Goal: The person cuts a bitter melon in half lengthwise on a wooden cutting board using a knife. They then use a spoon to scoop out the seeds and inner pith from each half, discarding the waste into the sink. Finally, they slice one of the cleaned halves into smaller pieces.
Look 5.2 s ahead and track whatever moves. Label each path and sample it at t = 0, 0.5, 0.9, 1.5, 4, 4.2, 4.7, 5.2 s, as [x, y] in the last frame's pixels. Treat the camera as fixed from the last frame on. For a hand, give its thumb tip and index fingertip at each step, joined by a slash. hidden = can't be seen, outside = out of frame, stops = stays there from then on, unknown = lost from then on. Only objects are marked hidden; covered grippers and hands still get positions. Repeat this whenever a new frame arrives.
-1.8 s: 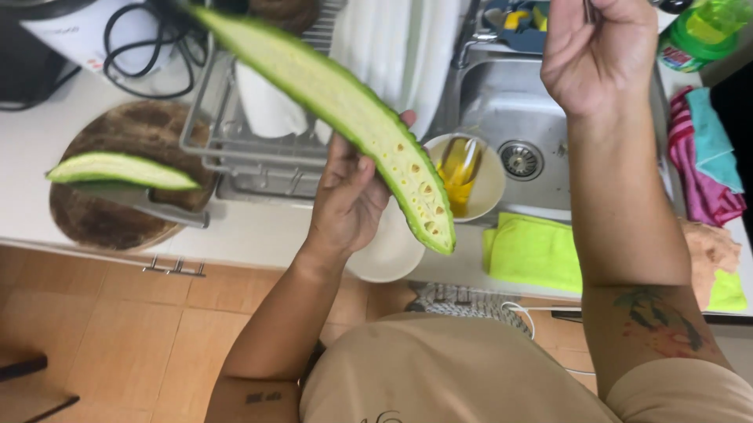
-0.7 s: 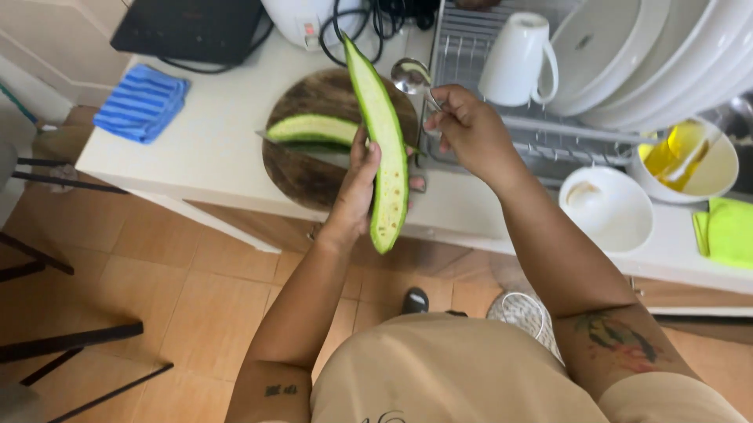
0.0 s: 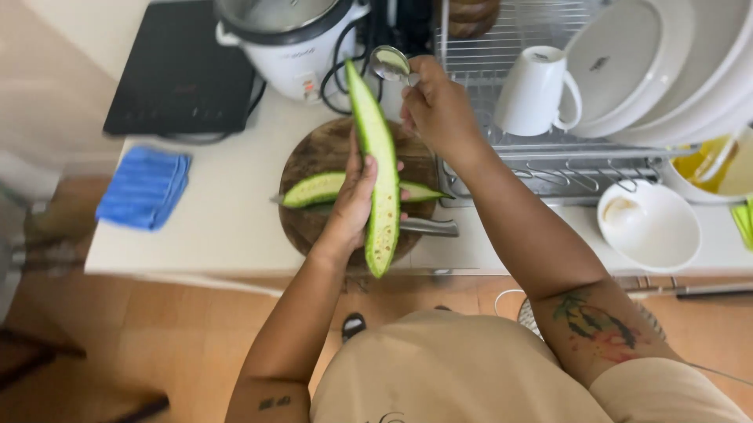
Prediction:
bitter melon half: [379, 167] [477, 108] [581, 80] [600, 74] [564, 91] [560, 88] [574, 90] [576, 92]
left hand: [373, 156]/[358, 127] [454, 86]/[482, 58] [560, 46]/[584, 49] [584, 39]/[588, 39] [550, 44]/[561, 41] [546, 45]/[555, 44] [565, 46]/[561, 45] [569, 47]/[567, 45]

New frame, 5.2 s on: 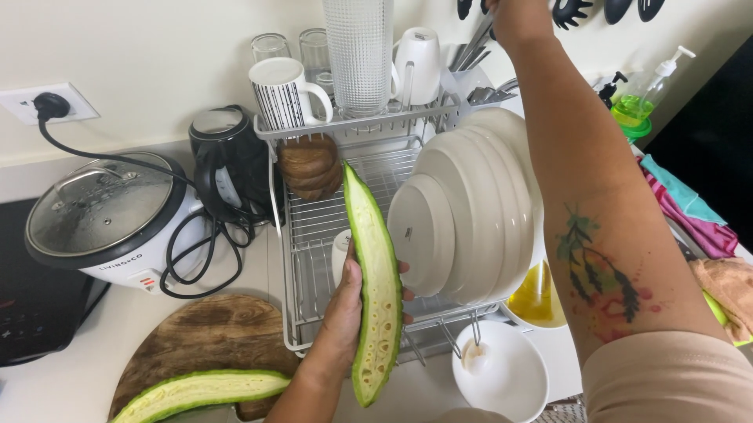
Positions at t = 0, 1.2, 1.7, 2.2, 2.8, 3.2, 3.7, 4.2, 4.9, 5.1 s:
bitter melon half: [376, 282] [386, 288] [378, 296] [236, 313] [150, 368] [199, 380] [198, 383] [190, 398] [199, 401] [194, 406]
long metal spoon: hidden hidden hidden hidden [183, 355] [238, 332] [222, 322] [215, 307] stops
left hand: [346, 258]/[369, 232] [356, 268]/[378, 238] [345, 277]/[372, 247] [198, 294]/[248, 270] [111, 340]/[170, 320] [155, 358]/[208, 325] [158, 358]/[214, 317] [156, 369]/[185, 312] [166, 373]/[191, 312] [159, 378]/[186, 314]
right hand: [499, 1]/[498, 6] [503, 12]/[504, 23] unknown

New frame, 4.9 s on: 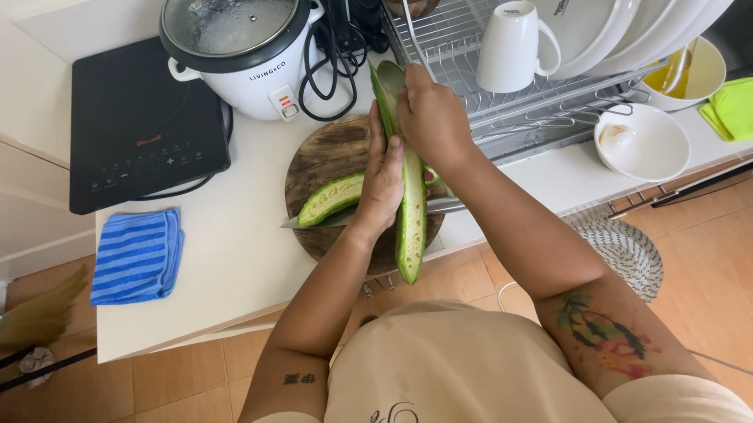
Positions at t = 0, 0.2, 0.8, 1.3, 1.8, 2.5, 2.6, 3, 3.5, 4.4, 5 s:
bitter melon half: [411, 172] [409, 174] [403, 172] [393, 163] [394, 153] [390, 149] [388, 147] [380, 135] [387, 145] [374, 139] [372, 135]
long metal spoon: [400, 92] [401, 97] [403, 109] [401, 117] [402, 97] [400, 114] [402, 122] [396, 106] [390, 124] hidden hidden
strip of melon pith and seeds: hidden hidden hidden hidden hidden hidden hidden hidden [388, 131] [391, 149] [386, 166]
left hand: [395, 135]/[375, 102] [393, 137]/[372, 103] [383, 126]/[369, 94] [375, 111]/[372, 83] [372, 107]/[372, 73] [370, 96]/[373, 68] [365, 95]/[366, 68] [356, 89]/[363, 74] [362, 95]/[375, 84] [346, 87]/[366, 88] [338, 87]/[355, 75]
right hand: [405, 90]/[409, 74] [408, 97]/[412, 93] [407, 113]/[413, 112] [412, 126]/[412, 114] [411, 100]/[419, 93] [406, 126]/[412, 123] [403, 134]/[409, 132] [402, 118]/[410, 110] [400, 141]/[395, 111] [405, 158]/[407, 141] [398, 166]/[395, 151]

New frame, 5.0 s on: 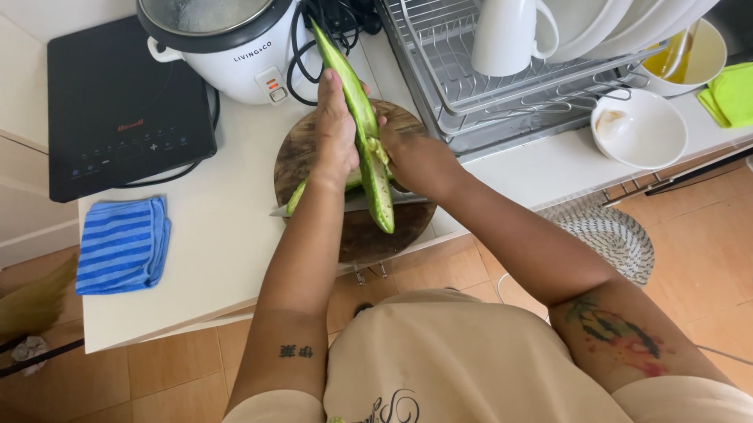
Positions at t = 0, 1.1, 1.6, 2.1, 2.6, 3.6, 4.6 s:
bitter melon half: [364, 121] [373, 106] [374, 108] [362, 97] [367, 96] [362, 93] [356, 88]
long metal spoon: hidden [405, 122] [376, 72] [378, 120] [387, 130] [384, 131] hidden
strip of melon pith and seeds: [378, 153] [387, 135] [391, 143] [379, 146] [385, 153] stops
left hand: [326, 70]/[345, 57] [360, 96]/[362, 78] [375, 114]/[380, 98] [345, 92]/[356, 83] [352, 86]/[363, 80] [348, 84]/[361, 80] [337, 81]/[340, 67]
right hand: [390, 153]/[387, 137] [383, 105]/[388, 109] [394, 80]/[397, 72] [392, 131]/[388, 121] [395, 137]/[390, 126] [389, 139]/[380, 116] [392, 142]/[391, 133]

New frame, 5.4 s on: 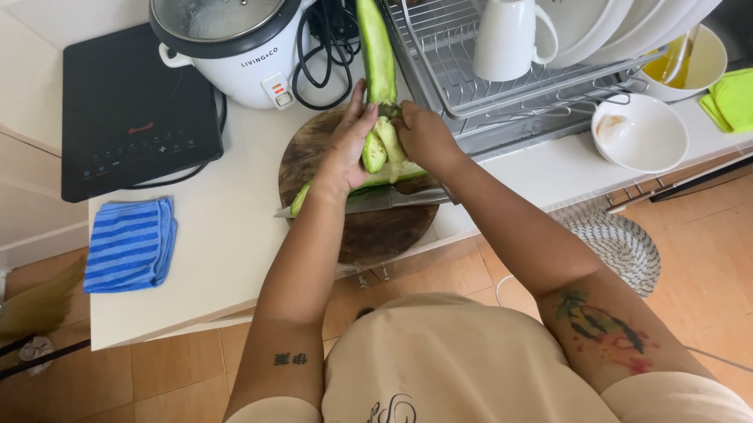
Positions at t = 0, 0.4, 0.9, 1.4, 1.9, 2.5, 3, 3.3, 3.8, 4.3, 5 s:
bitter melon half: [380, 73] [373, 72] [369, 69] [372, 63] [379, 60] [357, 63] [361, 62] [371, 58] [370, 55] [373, 60] [373, 63]
long metal spoon: [394, 114] [384, 115] [422, 164] [422, 167] [385, 113] [416, 166] [422, 170] [395, 128] [390, 108] [384, 87] [384, 88]
strip of melon pith and seeds: [391, 143] [386, 143] [384, 146] [385, 147] [395, 162] [379, 166] [380, 162] [383, 163] [388, 168] stops
left hand: [377, 105]/[368, 83] [366, 101]/[364, 85] [362, 88]/[360, 72] [361, 82]/[367, 74] [367, 88]/[369, 69] [347, 78]/[347, 61] [346, 71]/[347, 55] [355, 68]/[359, 54] [355, 61]/[359, 47] [363, 67]/[350, 43] [365, 78]/[357, 57]
right hand: [395, 120]/[401, 122] [394, 122]/[400, 118] [395, 142]/[382, 105] [392, 143]/[380, 115] [401, 124]/[403, 111] [382, 138]/[374, 121] [384, 137]/[378, 109] [385, 134]/[376, 108] [399, 141]/[391, 123] [407, 103]/[405, 86] [409, 98]/[395, 74]

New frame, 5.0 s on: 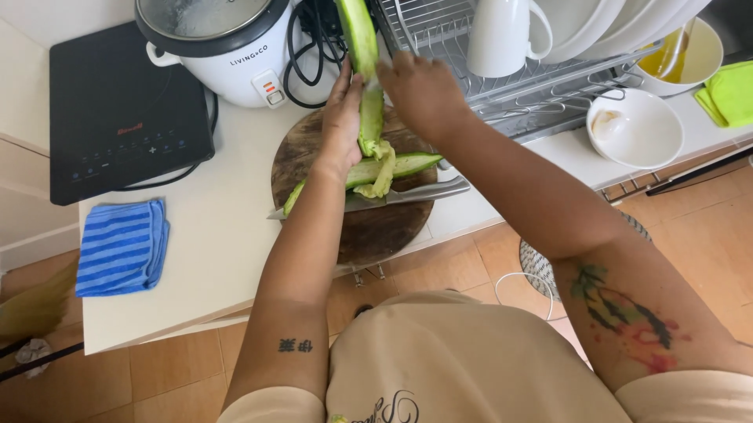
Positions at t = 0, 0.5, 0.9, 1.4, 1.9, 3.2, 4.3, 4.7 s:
bitter melon half: [365, 59] [350, 60] [366, 61] [348, 63] [355, 53] [352, 70] [385, 95] [382, 104]
long metal spoon: [376, 85] [367, 128] [372, 113] [415, 142] [428, 147] [413, 149] [458, 35] [397, 88]
left hand: [356, 74]/[348, 53] [346, 82]/[338, 66] [358, 78]/[353, 60] [347, 81]/[339, 62] [344, 68]/[337, 48] [349, 97]/[342, 73] [365, 122]/[369, 95] [364, 128]/[369, 105]
right hand: [402, 94]/[387, 70] [382, 133]/[370, 115] [392, 125]/[376, 104] [403, 147]/[373, 128] [408, 150]/[376, 133] [393, 152]/[366, 143] [423, 33]/[407, 21] [418, 83]/[395, 70]

